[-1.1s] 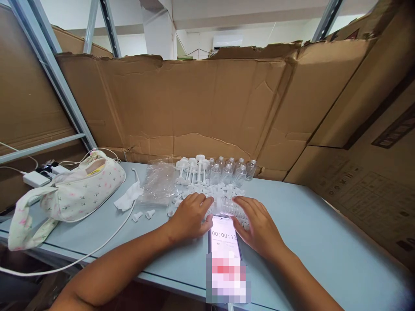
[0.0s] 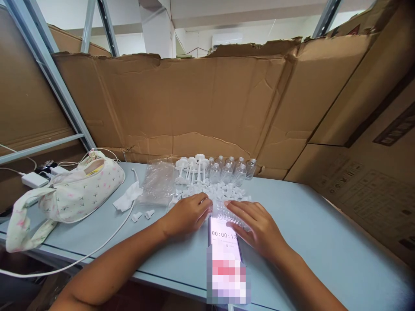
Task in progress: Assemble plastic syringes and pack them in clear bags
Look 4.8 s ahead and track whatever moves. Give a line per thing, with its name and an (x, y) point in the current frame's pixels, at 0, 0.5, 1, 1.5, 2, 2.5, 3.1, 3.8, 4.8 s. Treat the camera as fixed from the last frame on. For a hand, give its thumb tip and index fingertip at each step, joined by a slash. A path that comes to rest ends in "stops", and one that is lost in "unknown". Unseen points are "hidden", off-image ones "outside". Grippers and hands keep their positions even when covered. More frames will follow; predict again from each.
clear syringe barrel: (226, 212) (225, 210) (227, 209) (228, 209) (230, 212) (231, 208) (181, 172) (199, 195) (242, 176)
white syringe plunger: (211, 208) (207, 210) (206, 208) (207, 209) (207, 212) (207, 207) (205, 200) (223, 207) (253, 201)
left hand: (209, 211)/(209, 211) (215, 221)/(209, 210) (213, 218)/(213, 198) (211, 219)/(213, 201) (213, 223)/(213, 204) (212, 212)/(216, 200) (201, 189)/(200, 180) (220, 207)/(223, 206) (176, 197)/(177, 190)
right hand: (231, 221)/(224, 205) (233, 219)/(224, 206) (235, 218)/(230, 205) (234, 221)/(230, 202) (239, 215)/(237, 207) (251, 206)/(243, 198) (225, 220)/(218, 207) (230, 215)/(227, 200) (254, 209)/(252, 196)

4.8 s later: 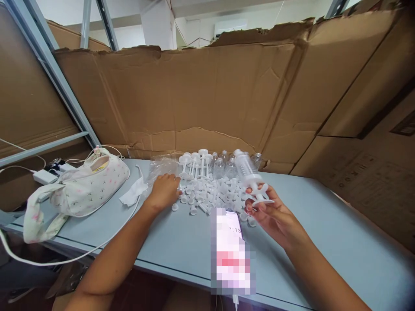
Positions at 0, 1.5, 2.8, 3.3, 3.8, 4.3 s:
clear syringe barrel: (246, 170) (280, 167) (208, 200) (211, 189) (215, 179) (218, 178)
white syringe plunger: (258, 195) (264, 195) (224, 229) (223, 219) hidden hidden
clear plastic bag: (165, 171) (260, 158) (203, 133) (213, 146) (207, 156) (211, 162)
left hand: (180, 192)/(181, 185) (210, 197)/(211, 194) (189, 181)/(180, 153) (199, 191)/(206, 169) (206, 204)/(229, 190) (227, 231)/(254, 241)
right hand: (259, 203)/(257, 190) (254, 203)/(262, 195) (229, 231)/(213, 228) (228, 223)/(213, 212) (226, 219)/(211, 211) (230, 215)/(220, 199)

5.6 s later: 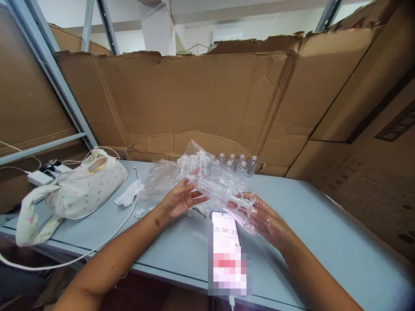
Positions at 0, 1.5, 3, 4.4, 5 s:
clear syringe barrel: (211, 190) (234, 190) (244, 190) (241, 191) (239, 191)
white syringe plunger: (241, 205) (266, 185) (265, 202) hidden hidden
clear plastic bag: (217, 181) (279, 178) (235, 188) (235, 189) (231, 190)
left hand: (197, 184)/(199, 169) (204, 188)/(209, 178) (205, 216)/(213, 209) (205, 211)/(211, 210) (202, 197)/(206, 194)
right hand: (250, 208)/(237, 198) (254, 195)/(253, 194) (257, 200)/(251, 184) stops

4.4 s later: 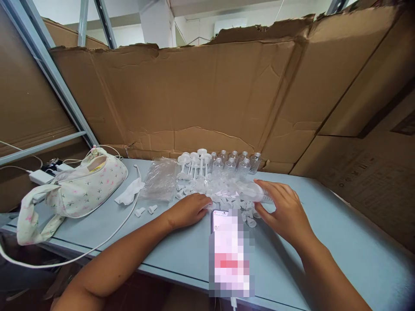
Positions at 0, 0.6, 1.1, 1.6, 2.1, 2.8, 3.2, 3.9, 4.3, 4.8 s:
clear syringe barrel: (244, 189) (241, 189) (239, 199) (238, 196) (250, 197) (270, 200) (269, 199) (267, 201) (269, 200) (260, 216)
white syringe plunger: hidden hidden hidden hidden hidden (270, 169) (267, 169) (264, 169) (266, 169) (245, 192)
clear plastic bag: (237, 187) (233, 189) (235, 198) (231, 194) (246, 184) (265, 170) (262, 169) (259, 171) (260, 170) (249, 208)
bunch of white nozzle tips: hidden (201, 191) (199, 200) (202, 188) hidden hidden hidden hidden hidden (261, 255)
left hand: (206, 210)/(212, 208) (203, 195)/(206, 193) (204, 202)/(206, 198) (201, 188)/(207, 186) (201, 207)/(204, 189) (204, 213)/(209, 190) (201, 211)/(204, 201) (204, 209)/(201, 196) (202, 207)/(202, 203) (201, 188)/(201, 185)
right hand: (258, 200)/(253, 183) (258, 199)/(253, 182) (253, 203)/(243, 189) (252, 204)/(243, 188) unknown

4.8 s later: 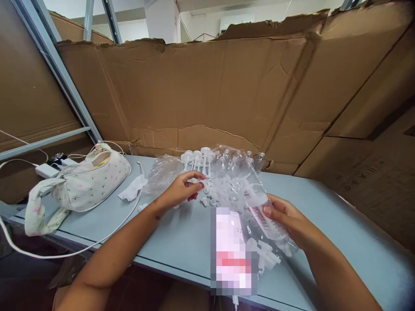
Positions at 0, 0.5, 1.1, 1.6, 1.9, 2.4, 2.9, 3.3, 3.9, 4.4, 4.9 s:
clear syringe barrel: (265, 216) (257, 230) (256, 227) (257, 227) (259, 226) (266, 222) (273, 200) (271, 198) (214, 216) (219, 245) (209, 258)
white syringe plunger: (250, 192) (240, 221) (240, 218) (241, 217) (241, 216) (248, 201) (274, 170) (284, 173) (211, 182) (233, 211) (223, 226)
clear plastic bag: (253, 207) (251, 241) (249, 237) (250, 235) (250, 234) (252, 214) (268, 174) (287, 169) (215, 193) (226, 238) (223, 241)
bunch of white nozzle tips: (264, 254) (273, 276) (268, 268) (268, 267) (264, 263) (260, 248) (252, 212) (248, 203) hidden hidden (225, 296)
small white plastic cap: (193, 181) (198, 194) (196, 193) hidden hidden hidden hidden hidden hidden hidden hidden
left hand: (205, 186)/(205, 183) (196, 197)/(203, 192) (199, 200)/(204, 191) (199, 193)/(201, 191) (199, 185)/(201, 184) (210, 196)/(213, 192) (228, 223)/(233, 213) (233, 227)/(238, 195) (211, 196)/(216, 169) (216, 204)/(237, 198) (214, 182)/(219, 183)
right hand: (260, 208)/(250, 205) (255, 237)/(244, 229) (252, 232)/(239, 221) (251, 231)/(240, 221) (252, 230)/(239, 217) (254, 213)/(245, 201) (272, 198)/(267, 186) (261, 194)/(277, 185) (267, 236)/(239, 202) (259, 194)/(249, 186) (250, 196)/(248, 200)

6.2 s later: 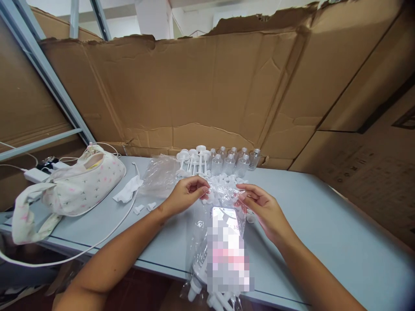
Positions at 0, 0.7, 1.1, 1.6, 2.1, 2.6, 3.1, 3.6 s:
clear syringe barrel: (204, 263) (204, 262) (199, 277) (198, 281) (204, 276) (203, 269) (209, 259) (207, 243)
white syringe plunger: hidden hidden (208, 241) (208, 245) (212, 240) (217, 235) (222, 231) (221, 220)
clear plastic bag: (217, 244) (219, 243) (211, 257) (208, 264) (216, 259) (219, 250) (219, 248) (222, 229)
bunch of white nozzle tips: (220, 300) (221, 297) (220, 300) (219, 301) (227, 300) (224, 296) (225, 290) (219, 263)
left hand: (209, 187)/(208, 189) (205, 185)/(208, 180) (211, 205)/(217, 191) (216, 212)/(216, 213) (212, 203)/(210, 203) (203, 194)/(203, 197) (204, 189)/(204, 191) (211, 194)/(219, 201)
right hand: (240, 194)/(236, 189) (242, 194)/(242, 194) (230, 203)/(231, 205) (218, 212)/(220, 212) (227, 204)/(230, 210) (237, 197)/(236, 202) (241, 197)/(238, 199) (259, 192)/(242, 183)

